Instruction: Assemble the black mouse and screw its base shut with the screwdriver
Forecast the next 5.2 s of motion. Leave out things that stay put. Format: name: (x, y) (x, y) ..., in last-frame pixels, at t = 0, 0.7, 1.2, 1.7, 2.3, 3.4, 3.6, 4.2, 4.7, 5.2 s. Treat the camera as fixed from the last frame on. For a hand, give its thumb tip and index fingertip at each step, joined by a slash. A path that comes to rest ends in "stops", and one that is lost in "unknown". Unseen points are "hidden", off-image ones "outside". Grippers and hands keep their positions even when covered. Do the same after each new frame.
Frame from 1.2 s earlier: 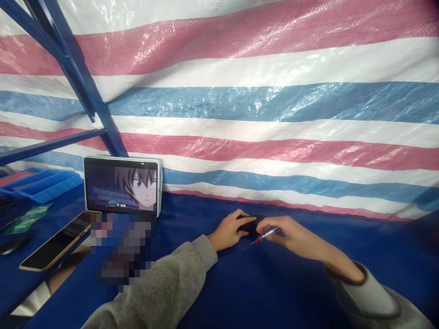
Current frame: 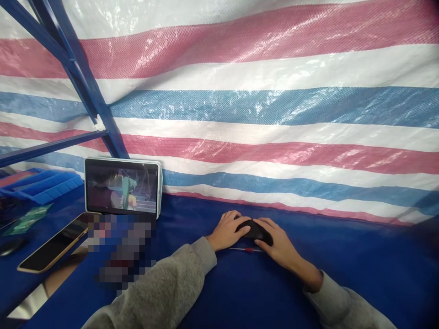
black mouse top shell: (254, 230) (256, 230) (254, 220) (252, 217) (254, 218) (251, 211) stops
green and brown circuit board: hidden hidden (251, 235) (251, 235) (253, 235) (257, 220) stops
left hand: (250, 228)/(252, 219) (251, 247)/(253, 217) (247, 219)/(248, 213) (243, 219)/(241, 202) (248, 237)/(250, 227) (247, 223)/(255, 215) (245, 224)/(255, 216) (253, 229)/(253, 210) stops
right hand: (257, 239)/(253, 221) (257, 236)/(254, 221) (263, 225)/(260, 213) (266, 224)/(261, 211) (268, 224)/(262, 217) (262, 226)/(262, 214) (261, 227)/(262, 215) (264, 227)/(262, 236) (263, 227)/(261, 216) (260, 229)/(261, 216)

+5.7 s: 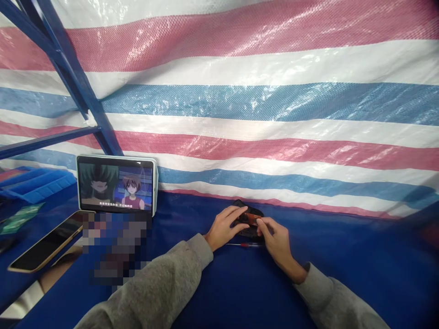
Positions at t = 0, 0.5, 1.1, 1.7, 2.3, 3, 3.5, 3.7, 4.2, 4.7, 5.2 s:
black mouse top shell: (248, 208) (248, 208) (248, 208) (248, 208) (248, 208) (248, 212) (252, 214) (251, 217) (253, 224) stops
green and brown circuit board: (250, 218) (250, 229) (250, 228) (251, 229) (250, 229) (249, 229) (250, 231) (250, 231) hidden hidden hidden
left hand: (249, 226)/(248, 209) (248, 229)/(246, 225) (247, 229)/(247, 224) (247, 228)/(247, 224) (247, 228)/(248, 221) (246, 227)/(247, 222) (247, 227)/(247, 205) (248, 230)/(247, 206) (248, 242)/(249, 206) (245, 239)/(248, 206) (244, 239)/(249, 207)
right hand: (259, 220)/(257, 230) (268, 218)/(262, 224) (265, 219)/(260, 226) (264, 220)/(259, 226) (265, 220)/(259, 224) (259, 218)/(257, 219) (265, 207)/(264, 214) (263, 211)/(260, 209) (257, 229)/(250, 214) (253, 232)/(246, 217) (254, 234)/(247, 218)

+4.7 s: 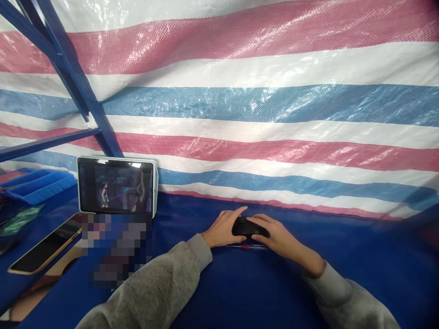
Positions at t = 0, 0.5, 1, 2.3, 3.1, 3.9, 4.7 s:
small red-collared screwdriver: (245, 247) (245, 247) (245, 247) (246, 246) (258, 213) (258, 213) (262, 205)
left hand: (245, 240)/(248, 207) (244, 241)/(249, 209) (245, 240)/(250, 210) (241, 216)/(247, 215) (234, 214)/(239, 205) (241, 214)/(239, 215) (250, 234)/(250, 216)
right hand: (253, 234)/(246, 219) (254, 236)/(247, 220) (254, 236)/(246, 220) (265, 250)/(261, 247) (270, 211)/(268, 214) (266, 213)/(262, 213) (263, 202)/(263, 203)

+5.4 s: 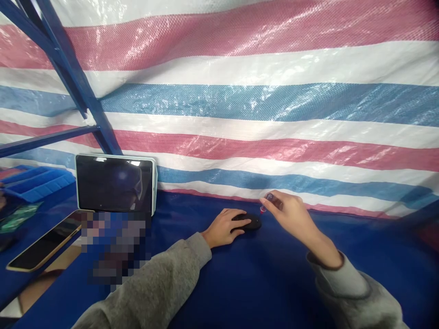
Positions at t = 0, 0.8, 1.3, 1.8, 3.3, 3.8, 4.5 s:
right hand: (263, 198)/(268, 208) (264, 202)/(262, 204) (265, 201)/(262, 202) (263, 201)/(260, 202) (265, 197)/(266, 193) (262, 201)/(261, 195) (267, 206)/(261, 199)

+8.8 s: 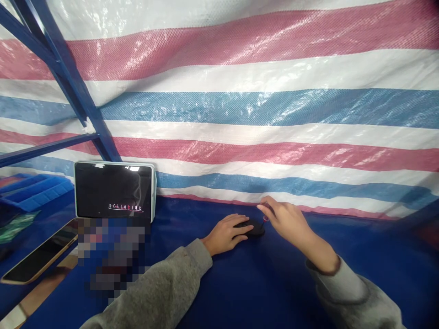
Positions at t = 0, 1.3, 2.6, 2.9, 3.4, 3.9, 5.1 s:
small red-collared screwdriver: (265, 218) (265, 218) (256, 246) (245, 257) (242, 254) stops
black mouse top shell: (252, 233) hidden (246, 226) stops
right hand: (261, 205)/(262, 204) (263, 207)/(261, 204) (263, 242)/(254, 245) (259, 259)/(252, 256) (251, 231)/(250, 222) stops

